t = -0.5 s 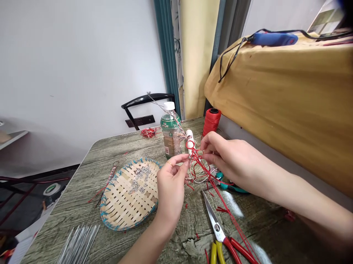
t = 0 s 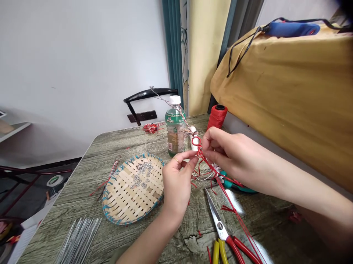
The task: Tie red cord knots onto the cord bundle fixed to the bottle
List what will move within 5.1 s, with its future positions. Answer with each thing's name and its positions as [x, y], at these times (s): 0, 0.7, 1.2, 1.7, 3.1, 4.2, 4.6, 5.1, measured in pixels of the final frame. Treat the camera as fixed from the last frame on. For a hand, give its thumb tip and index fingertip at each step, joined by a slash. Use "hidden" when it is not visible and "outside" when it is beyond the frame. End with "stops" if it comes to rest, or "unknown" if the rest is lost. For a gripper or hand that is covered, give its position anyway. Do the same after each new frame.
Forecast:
red cord bundle: [201, 155] [201, 157] [204, 163] [206, 164] [207, 156] [206, 160] [207, 162] [208, 162]
left hand: [198, 157]/[196, 152] [198, 158]/[198, 158] [199, 201]/[201, 202] [188, 236]/[197, 241] [209, 157]/[212, 159] [202, 156]/[202, 154] [204, 165]/[201, 163] [208, 166]/[203, 164]
right hand: [209, 151]/[209, 152] [207, 151]/[207, 150] [227, 166]/[222, 168] [232, 174]/[220, 167] [212, 154]/[207, 156] [224, 148]/[222, 153] [232, 160]/[232, 166] [232, 158]/[230, 156]

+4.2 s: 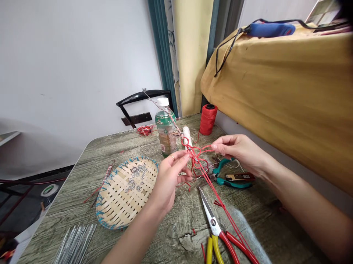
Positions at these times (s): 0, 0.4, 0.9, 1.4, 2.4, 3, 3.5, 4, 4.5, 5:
red cord bundle: [196, 158] [197, 161] [198, 161] [196, 158] [195, 155] [196, 154] [198, 151] [196, 156] stops
left hand: [190, 155]/[192, 153] [193, 164]/[191, 162] [197, 165]/[192, 163] [193, 163]/[193, 162] [182, 154]/[181, 154] [192, 154]/[192, 152] [190, 161]/[188, 167] [194, 168]/[192, 168] [191, 152]/[191, 151] [190, 153]/[189, 153]
right hand: [211, 146]/[211, 151] [220, 157]/[222, 163] [220, 155]/[219, 154] [205, 158]/[204, 159] [205, 142]/[205, 150] [196, 155]/[190, 152] [204, 155]/[205, 158] [210, 166]/[206, 166] [201, 152]/[190, 146] [197, 153]/[198, 154]

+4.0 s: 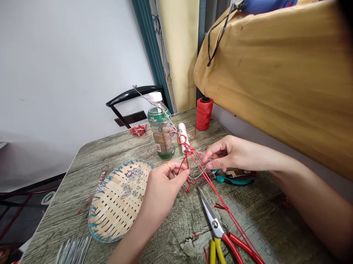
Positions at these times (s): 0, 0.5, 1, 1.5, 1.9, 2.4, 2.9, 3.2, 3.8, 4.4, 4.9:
left hand: [190, 170]/[189, 169] [186, 153]/[186, 151] [184, 154]/[184, 154] [186, 159]/[189, 157] [183, 155]/[185, 155] [182, 154]/[184, 151] [190, 159]/[188, 158] [198, 163]/[197, 164] [190, 156]/[192, 153] [185, 155]/[188, 152] [191, 155]/[188, 151]
right hand: [208, 168]/[204, 166] [196, 152]/[185, 145] [192, 153]/[193, 155] [197, 153]/[194, 160] [193, 151]/[199, 157] [196, 145]/[194, 146] [193, 155]/[190, 157] [192, 160]/[186, 163] [192, 165]/[199, 170] [194, 163]/[200, 171] [196, 154]/[192, 154]

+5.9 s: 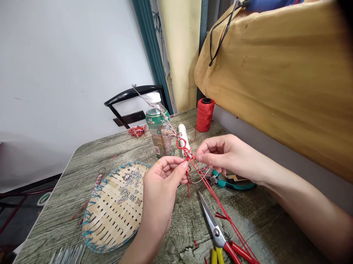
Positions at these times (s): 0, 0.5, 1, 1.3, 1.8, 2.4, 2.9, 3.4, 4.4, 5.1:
left hand: [189, 162]/[185, 162] [184, 163]/[183, 163] [186, 162]/[186, 161] [181, 161]/[181, 164] [179, 160]/[179, 163] [179, 161]/[180, 162] [173, 157]/[175, 160] [174, 157]/[174, 161] [185, 158]/[185, 159] [178, 162]/[180, 164]
right hand: [199, 159]/[200, 164] [198, 155]/[201, 162] [194, 161]/[189, 162] [200, 158]/[201, 159] [205, 154]/[204, 153] [204, 146]/[204, 149] [202, 148]/[204, 150] [199, 146]/[198, 152] [195, 151]/[191, 153] [199, 154]/[203, 158]

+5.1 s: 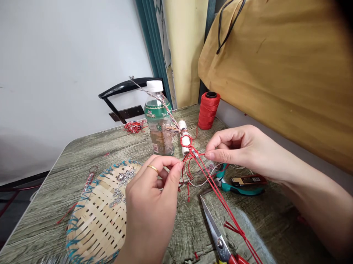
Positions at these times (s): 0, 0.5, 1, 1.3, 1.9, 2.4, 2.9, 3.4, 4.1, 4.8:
left hand: [179, 165]/[182, 168] [178, 168]/[180, 169] [174, 163]/[164, 164] [171, 179]/[182, 188] [186, 161]/[176, 144] [196, 165]/[196, 162] [190, 162]/[190, 160] [193, 160]/[191, 156] [187, 156]/[185, 159] [190, 160]/[187, 159]
right hand: [206, 156]/[209, 160] [201, 160]/[193, 154] [201, 159]/[201, 157] [201, 159]/[203, 166] [197, 164]/[202, 172] [199, 158]/[204, 167] [203, 149]/[207, 160] [200, 156]/[192, 156] [207, 145]/[213, 152] [207, 147]/[209, 152]

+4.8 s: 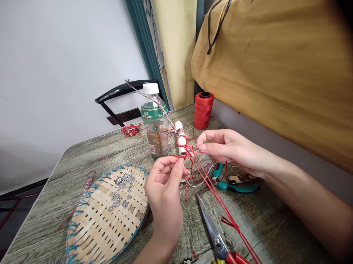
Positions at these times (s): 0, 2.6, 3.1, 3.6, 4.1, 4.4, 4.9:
red cord bundle: [191, 155] [165, 186] [162, 177] [160, 175] stops
plastic bottle with green label: [156, 123] [141, 127] [128, 126] stops
left hand: [183, 161]/[181, 160] [158, 141]/[147, 131] [160, 160]/[163, 163] [155, 157]/[171, 163] [152, 156]/[167, 160] [152, 156]/[170, 159] [155, 160]/[169, 161]
right hand: [198, 147]/[201, 152] [160, 204]/[162, 215] [190, 197]/[178, 206] [190, 207]/[173, 198] [187, 207]/[170, 191] [189, 209]/[173, 192] [191, 208]/[173, 190]

